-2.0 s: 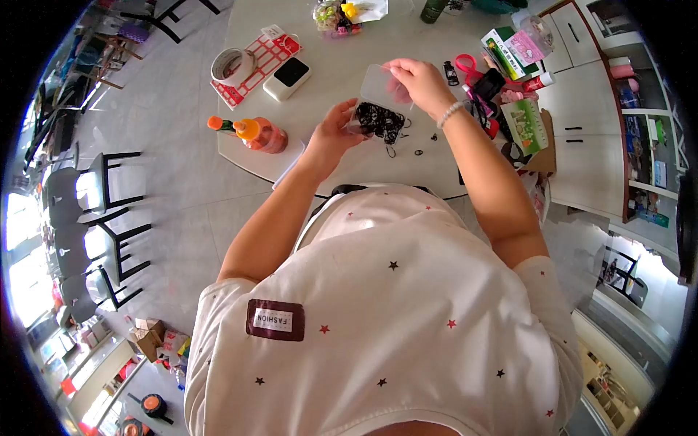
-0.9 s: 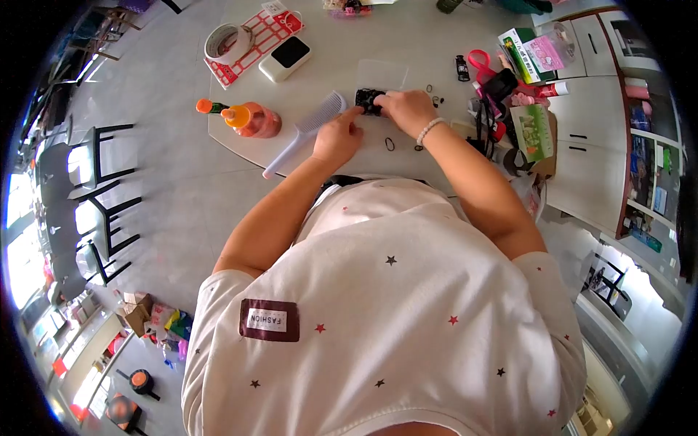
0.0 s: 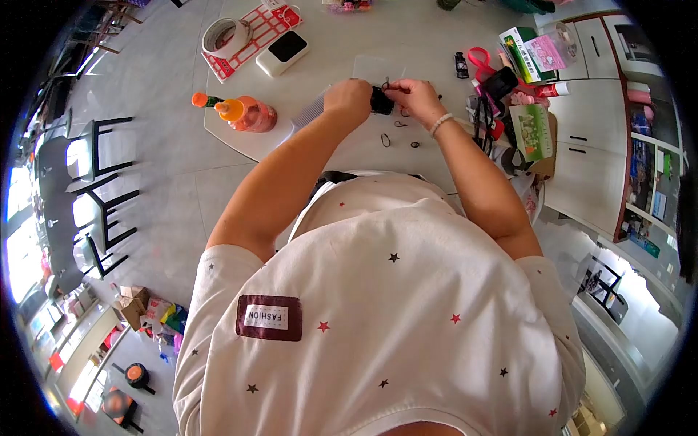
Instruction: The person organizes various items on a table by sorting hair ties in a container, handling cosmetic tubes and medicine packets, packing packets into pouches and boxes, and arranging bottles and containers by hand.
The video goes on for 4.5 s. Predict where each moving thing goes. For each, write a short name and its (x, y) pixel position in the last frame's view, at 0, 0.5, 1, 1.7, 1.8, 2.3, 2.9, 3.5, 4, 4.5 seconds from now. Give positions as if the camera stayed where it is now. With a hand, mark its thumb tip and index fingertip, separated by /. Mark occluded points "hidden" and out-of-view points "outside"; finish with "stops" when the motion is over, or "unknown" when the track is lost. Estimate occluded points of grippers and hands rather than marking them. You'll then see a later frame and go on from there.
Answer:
left hand: (368, 100)/(361, 100) (357, 98)/(353, 92) (358, 95)/(352, 91) (371, 98)/(367, 93) (368, 96)/(364, 93) (350, 93)/(350, 90) (355, 102)/(354, 95) (388, 143)/(383, 136) (371, 100)/(371, 92) (408, 121)/(406, 112)
right hand: (386, 92)/(386, 91) (384, 105)/(384, 98) (377, 103)/(378, 99) (380, 91)/(378, 96) (382, 91)/(381, 94) (374, 101)/(373, 102) (414, 89)/(411, 84) (402, 127)/(408, 124) (428, 118)/(426, 113) (425, 144)/(427, 143)

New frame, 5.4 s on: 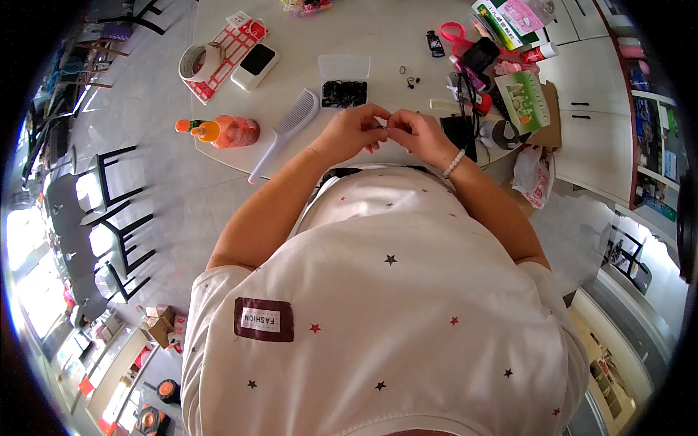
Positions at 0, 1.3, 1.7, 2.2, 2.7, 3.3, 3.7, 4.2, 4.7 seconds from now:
clear plastic box of black hair ties: (345, 92) (345, 92) (345, 92) (345, 92) (345, 92) (345, 92) (348, 91) (357, 98) (365, 112)
small black hair tie: (386, 126) (369, 98) (340, 87) hidden hidden hidden hidden hidden hidden
small black hair tie: (402, 70) (402, 70) (402, 70) (395, 71) (393, 70) (349, 84) hidden hidden hidden
left hand: (384, 132)/(388, 125) (362, 97)/(366, 95) (334, 88)/(335, 87) (313, 86)/(318, 84) (310, 93)/(316, 91) (311, 99)/(311, 94) (325, 93)/(327, 96) (343, 108)/(332, 100) (357, 120)/(350, 110)
right hand: (388, 132)/(391, 130) (374, 100)/(374, 93) (411, 87)/(414, 86) (402, 64)/(408, 65) (394, 66)/(396, 65) (352, 86)/(354, 82) (353, 61)/(361, 62) (366, 104)/(376, 85) (377, 130)/(386, 96)

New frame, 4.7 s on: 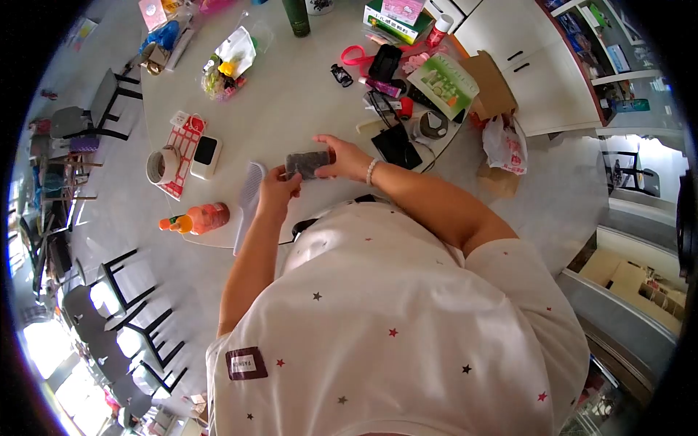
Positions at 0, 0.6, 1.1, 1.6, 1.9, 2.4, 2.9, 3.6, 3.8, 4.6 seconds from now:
clear plastic box of black hair ties: (309, 163) (305, 188) (296, 192) stops
black-framed glasses: (384, 110) (384, 110) (383, 109) (311, 122) (260, 133) (233, 150) stops
grey rounded gadget: (431, 125) (431, 125) (431, 125) (430, 125) (391, 141) (323, 168) stops
flat black wallet: (396, 147) (396, 147) (396, 147) (396, 147) (396, 147) (396, 147) (398, 158) (389, 156) (296, 141) (257, 160)
small white tube: hidden hidden hidden (369, 114) (369, 114) (369, 114) (369, 114) (369, 114) (363, 119) (378, 89)
left hand: (299, 175)/(294, 168) (295, 189)/(285, 175) (401, 121)/(368, 102) (296, 136)/(288, 130) (258, 149)/(250, 149) (238, 169)/(227, 170) (394, 158)/(387, 141) (393, 162)/(379, 150) (298, 140)/(284, 136) (282, 144)/(264, 138)
right hand: (317, 177)/(316, 144) (406, 117)/(406, 124) (444, 102)/(442, 94) (436, 139)/(431, 106) (402, 154)/(385, 120) (401, 156)/(386, 135) (403, 156)/(401, 137) (403, 113)/(401, 107) (376, 115)/(371, 110) (386, 124)/(386, 119)

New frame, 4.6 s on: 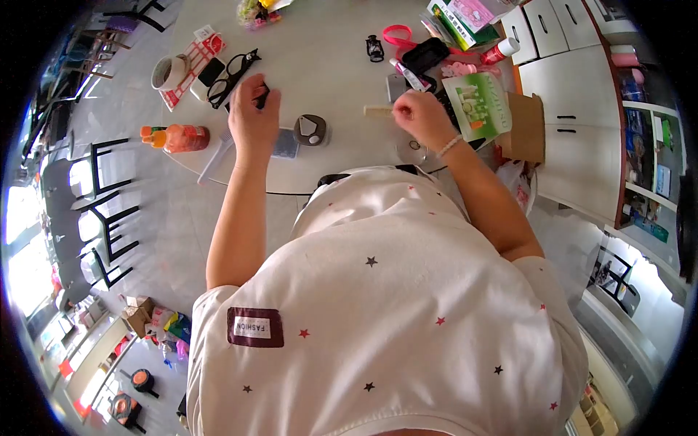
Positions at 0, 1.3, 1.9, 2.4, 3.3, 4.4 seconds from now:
clear plastic box of black hair ties: (284, 143) (284, 143) (284, 143) (283, 144) (256, 113) (264, 95)
flat black wallet: (253, 97) (237, 104) stops
small black hair tie: (414, 144) (348, 88) (301, 71) (295, 102) hidden hidden
left hand: (276, 91)/(261, 79) (341, 90)/(340, 88) (233, 68)/(221, 66) (264, 162)/(265, 124) (249, 122)/(237, 101) (247, 129)/(231, 81)
right hand: (397, 113)/(399, 109) (351, 91)/(346, 91) (302, 70)/(301, 70) (295, 101)/(297, 99) (263, 125)/(251, 116) (256, 93)/(234, 89)

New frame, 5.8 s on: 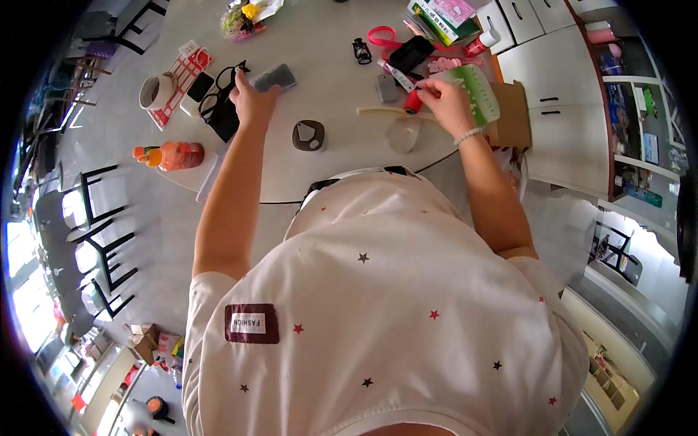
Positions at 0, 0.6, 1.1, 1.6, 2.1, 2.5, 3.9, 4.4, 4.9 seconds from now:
grey rounded gadget: (309, 135) (288, 136) (242, 156) stops
small red strawberry-shaped bottle: (413, 101) (405, 97) (332, 102) (385, 55) (417, 71) (478, 113) (663, 149) hidden hidden
left hand: (270, 87)/(238, 71) (302, 145)/(286, 114) (313, 135)/(290, 108) (333, 90)/(345, 106) (351, 91)/(350, 76) (470, 120)/(479, 102) (647, 137)/(651, 127) (631, 123)/(633, 112) (486, 117)/(479, 103)
right hand: (418, 92)/(420, 87) (406, 105)/(404, 88) (340, 108)/(333, 87) (391, 59)/(395, 42) (422, 88)/(431, 68) (489, 134)/(494, 109) (653, 138)/(661, 145) (645, 114)/(648, 115) (519, 123)/(516, 120)

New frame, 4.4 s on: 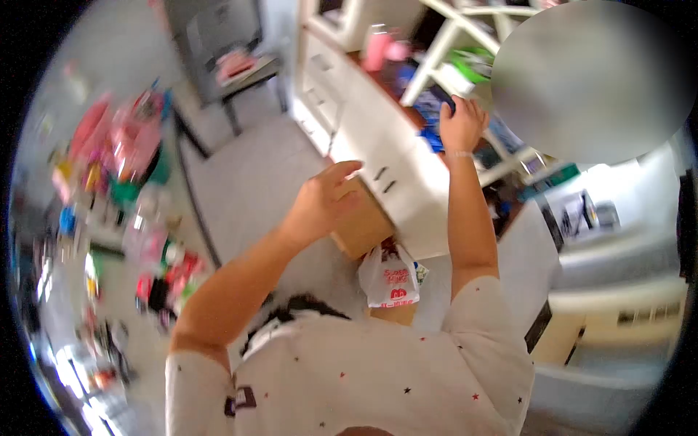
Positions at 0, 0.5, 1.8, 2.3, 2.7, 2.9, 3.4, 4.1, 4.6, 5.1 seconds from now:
cream plastic knife: (164, 347) (164, 347) (153, 373) (146, 379) (153, 373) (150, 375) (145, 379) stops
clear round plastic lid: (178, 361) (178, 361) (149, 384) (149, 371) (185, 327) (199, 319) hidden hidden hidden hidden
black remote control: (183, 331) (183, 331) (183, 331) (183, 331) (183, 331) (183, 331) (183, 331) (184, 326) (154, 363) (123, 406)
left hand: (358, 194)/(359, 165) (178, 349)/(171, 341) (148, 390)/(148, 390) (149, 378)/(149, 377) (164, 378)/(153, 376) (162, 384)/(151, 378) (171, 353)/(167, 347) (186, 329)/(176, 322) (140, 365)/(139, 358) (106, 399)/(107, 397)
right hand: (445, 105)/(455, 96) (203, 338)/(201, 336) (158, 375)/(161, 372) (148, 366)/(155, 366) (174, 318)/(181, 323) (192, 314)/(199, 318) (192, 311)/(186, 299) (186, 325)/(174, 317) (185, 319)/(180, 312) (168, 329)/(163, 324)

